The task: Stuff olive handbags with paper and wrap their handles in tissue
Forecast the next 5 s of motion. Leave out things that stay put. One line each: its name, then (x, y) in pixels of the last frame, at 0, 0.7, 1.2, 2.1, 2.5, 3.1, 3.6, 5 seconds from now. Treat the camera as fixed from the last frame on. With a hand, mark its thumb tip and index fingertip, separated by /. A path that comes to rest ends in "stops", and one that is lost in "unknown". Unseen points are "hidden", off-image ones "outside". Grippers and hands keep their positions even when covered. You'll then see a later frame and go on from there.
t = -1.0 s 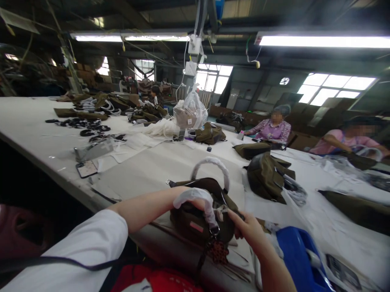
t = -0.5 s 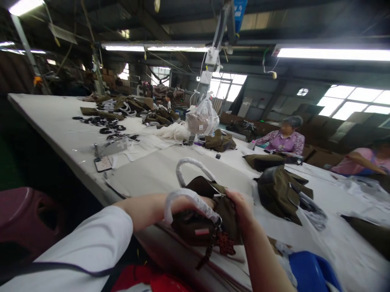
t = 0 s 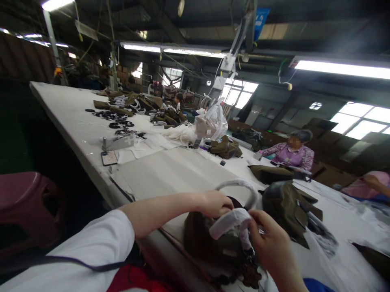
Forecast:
olive handbag with wrapped handles and leopard charm: (221, 237) (224, 235) (215, 226) (210, 223) (208, 224) (183, 200) (171, 188) (173, 185)
left hand: (231, 216)/(232, 216) (205, 239)/(202, 207) (197, 188)/(197, 193) (182, 218)/(188, 192) (185, 217)/(188, 192) (173, 178)/(171, 179) (153, 180)/(144, 171) outside/(226, 290)
right hand: (249, 216)/(248, 216) (209, 231)/(203, 231) (225, 202)/(220, 213) (226, 213)/(221, 216) (192, 196)/(188, 199) (219, 200)/(211, 199) (247, 264)/(244, 263) outside

